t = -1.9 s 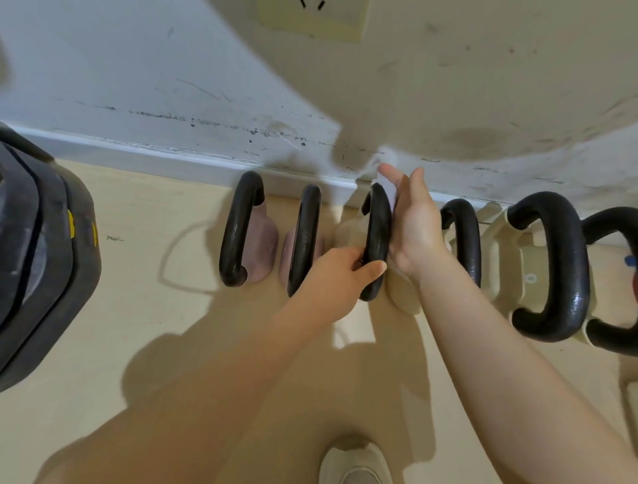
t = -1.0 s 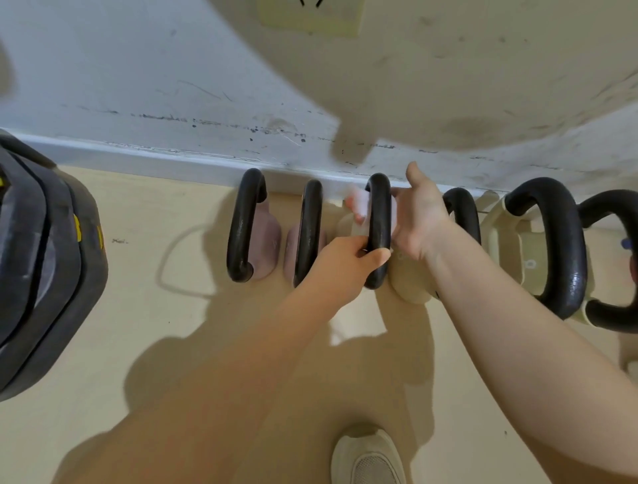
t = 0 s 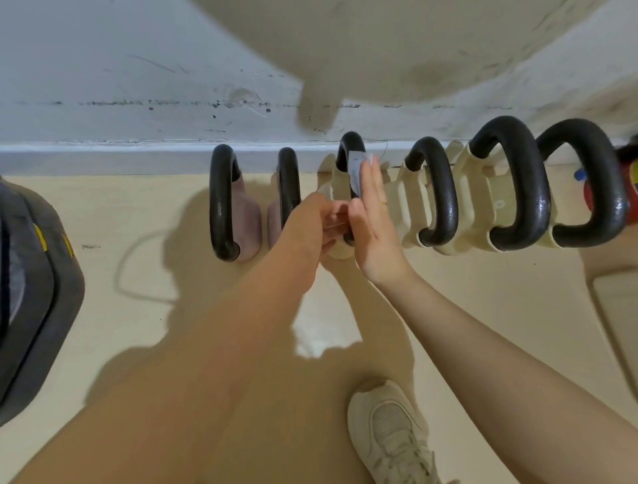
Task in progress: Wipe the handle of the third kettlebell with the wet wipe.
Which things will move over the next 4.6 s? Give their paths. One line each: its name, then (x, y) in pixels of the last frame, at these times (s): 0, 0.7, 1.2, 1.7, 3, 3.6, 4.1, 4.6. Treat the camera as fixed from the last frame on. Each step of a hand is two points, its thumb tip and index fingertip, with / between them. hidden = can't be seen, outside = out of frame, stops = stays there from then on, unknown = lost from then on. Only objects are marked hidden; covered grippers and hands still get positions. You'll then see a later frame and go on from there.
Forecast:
white wet wipe: (356, 170) (366, 210) (361, 179) (355, 226) (353, 189) (350, 143) (354, 146) (363, 185)
left hand: (335, 210)/(356, 208) (334, 208)/(360, 209) (288, 181)/(311, 186) (314, 199)/(333, 211) (357, 221)/(360, 204) (374, 207)/(359, 201) (372, 208)/(369, 207) (332, 186)/(354, 213)
right hand: (351, 194)/(368, 158) (349, 233)/(362, 191) (337, 236)/(352, 235) (364, 276)/(338, 251) (378, 201)/(348, 165) (361, 110)/(326, 151) (368, 121)/(345, 140) (354, 225)/(346, 186)

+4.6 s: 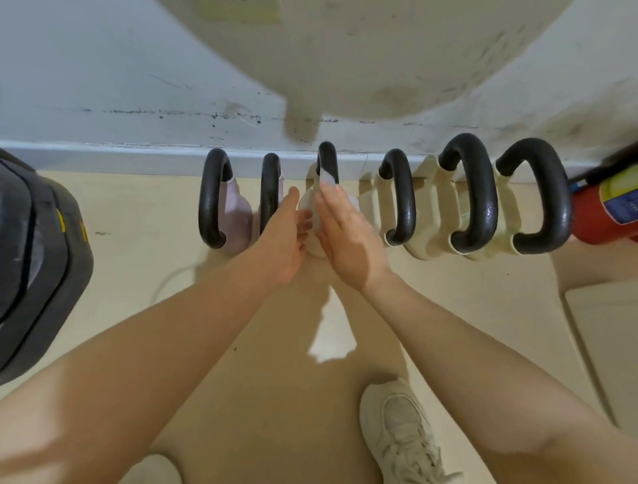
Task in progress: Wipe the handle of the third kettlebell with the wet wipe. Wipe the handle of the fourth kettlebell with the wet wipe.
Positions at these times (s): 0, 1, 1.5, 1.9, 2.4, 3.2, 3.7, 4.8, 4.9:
white wet wipe: (331, 186) (344, 172) (378, 187) (404, 199) (464, 151) (396, 190) (407, 192) (381, 153) (378, 170)
left hand: (300, 184)/(325, 210) (321, 202)/(326, 191) (316, 206)/(335, 191) (352, 184)/(353, 159) (414, 198)/(406, 192) (408, 206)/(401, 207) (406, 204)/(396, 204) (404, 212)/(396, 212) (405, 210)/(392, 206)
right hand: (323, 220)/(317, 187) (348, 166)/(338, 171) (337, 189)/(322, 198) (420, 185)/(402, 173) (479, 129)/(462, 132) (410, 187)/(381, 193) (395, 176)/(384, 178) (382, 158)/(381, 179) (381, 142)/(379, 172)

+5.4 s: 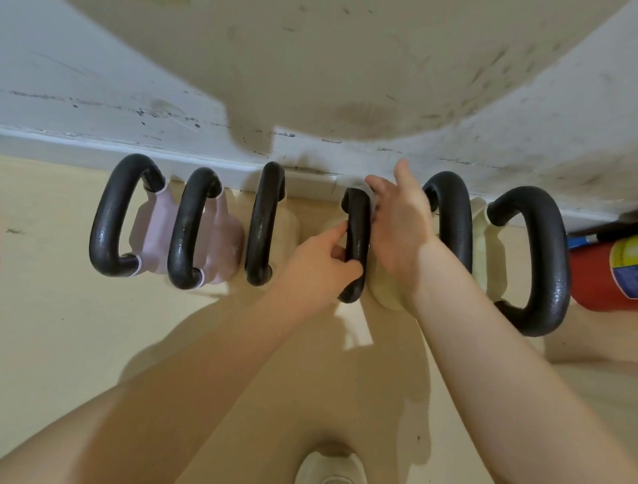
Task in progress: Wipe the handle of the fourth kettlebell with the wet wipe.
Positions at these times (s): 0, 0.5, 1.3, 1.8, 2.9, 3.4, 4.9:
white wet wipe: (374, 200) (337, 206) (371, 281) (375, 274) (346, 279) (347, 230) (358, 215)
left hand: (359, 261)/(362, 215) (361, 262)/(357, 227) (332, 258)/(349, 260) (334, 257)/(340, 255) (291, 216)/(318, 239) (303, 235)/(329, 254) (369, 277)/(364, 262)
right hand: (392, 165)/(352, 183) (404, 169)/(337, 203) (340, 304)/(360, 264) (342, 303)/(352, 263) (342, 323)/(319, 289) (340, 248)/(341, 201) (353, 207)/(347, 199)

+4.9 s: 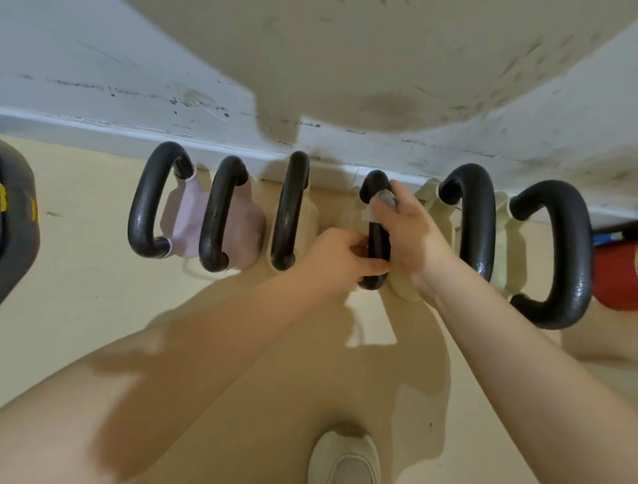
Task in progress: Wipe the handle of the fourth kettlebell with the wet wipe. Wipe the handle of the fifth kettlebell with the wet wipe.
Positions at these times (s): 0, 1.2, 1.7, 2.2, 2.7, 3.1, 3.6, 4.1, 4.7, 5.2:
white wet wipe: (381, 205) (373, 275) (455, 309) (492, 308) (513, 268) (471, 265) (467, 260) (449, 299) (452, 276) (454, 319)
left hand: (390, 265)/(385, 251) (349, 236)/(363, 245) (469, 279)/(469, 262) (472, 286)/(462, 282) (486, 241)/(469, 217) (463, 213)/(467, 215) (475, 212)/(468, 210) (495, 253)/(472, 211) (474, 231)/(452, 205) (461, 219)/(467, 219)
right hand: (377, 197)/(371, 189) (354, 270)/(382, 240) (476, 279)/(425, 268) (529, 304)/(514, 308) (522, 248)/(496, 291) (477, 263)/(482, 254) (467, 254)/(452, 247) (438, 299)/(452, 268) (443, 303)/(435, 278) (444, 282)/(458, 278)

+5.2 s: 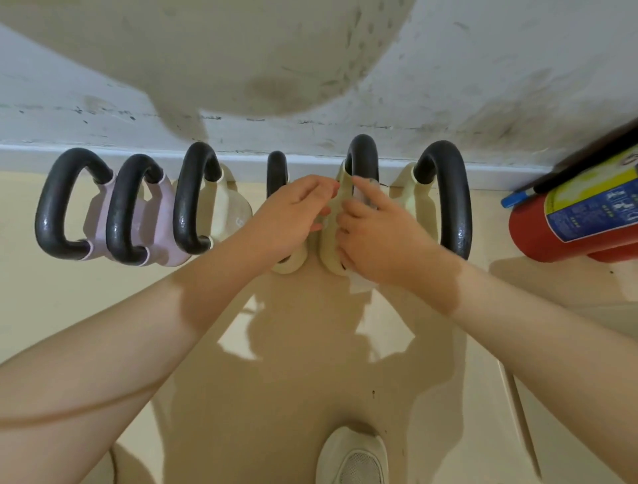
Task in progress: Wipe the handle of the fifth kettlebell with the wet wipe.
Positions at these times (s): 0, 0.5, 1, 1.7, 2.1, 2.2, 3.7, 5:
white wet wipe: (360, 279) (364, 225) (363, 193) (364, 151) (344, 152) hidden (358, 239) (321, 277)
left hand: (328, 178)/(344, 181) (322, 174)/(336, 181) (348, 175)/(360, 176) (377, 202)/(377, 193) (366, 208)/(366, 201) (368, 209)/(364, 206) (367, 203)/(349, 214) (311, 162)/(341, 188)
right hand: (345, 245)/(362, 241) (342, 184)/(356, 203) (375, 160)/(366, 175) (367, 143)/(363, 138) (338, 157)/(340, 169) (345, 168)/(361, 168) (351, 242)/(352, 243) (331, 259)/(320, 246)

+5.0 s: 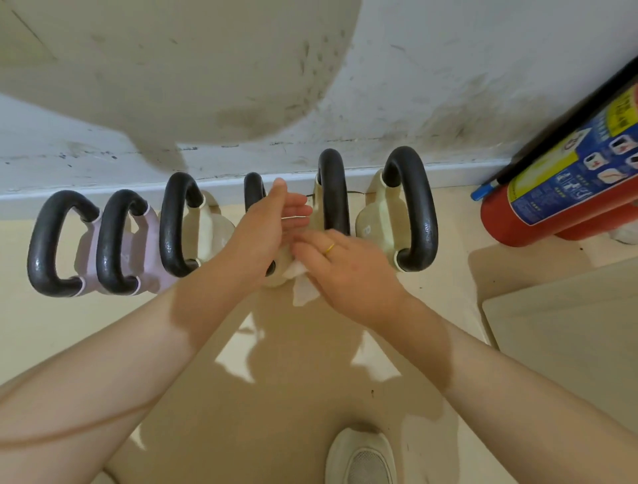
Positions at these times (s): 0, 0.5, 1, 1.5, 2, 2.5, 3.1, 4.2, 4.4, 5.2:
white wet wipe: (303, 282) (408, 238) (489, 180) (429, 160) hidden hidden hidden (432, 173) (425, 177) (430, 222)
left hand: (281, 178)/(312, 199) (389, 233)/(397, 229) (414, 176)/(407, 169) (438, 193)/(411, 166) (433, 196)/(403, 163) (429, 196)/(393, 193) (369, 171)/(384, 180) (432, 220)/(422, 188) (433, 220)/(429, 190) (410, 200)/(414, 197)
right hand: (311, 264)/(299, 254) (426, 218)/(429, 199) (498, 179)/(495, 177) (430, 168)/(422, 151) (420, 152)/(391, 166) (389, 131)/(380, 167) (385, 208)/(395, 217) (431, 174)/(408, 172) (427, 192)/(423, 168) (417, 245)/(438, 207)

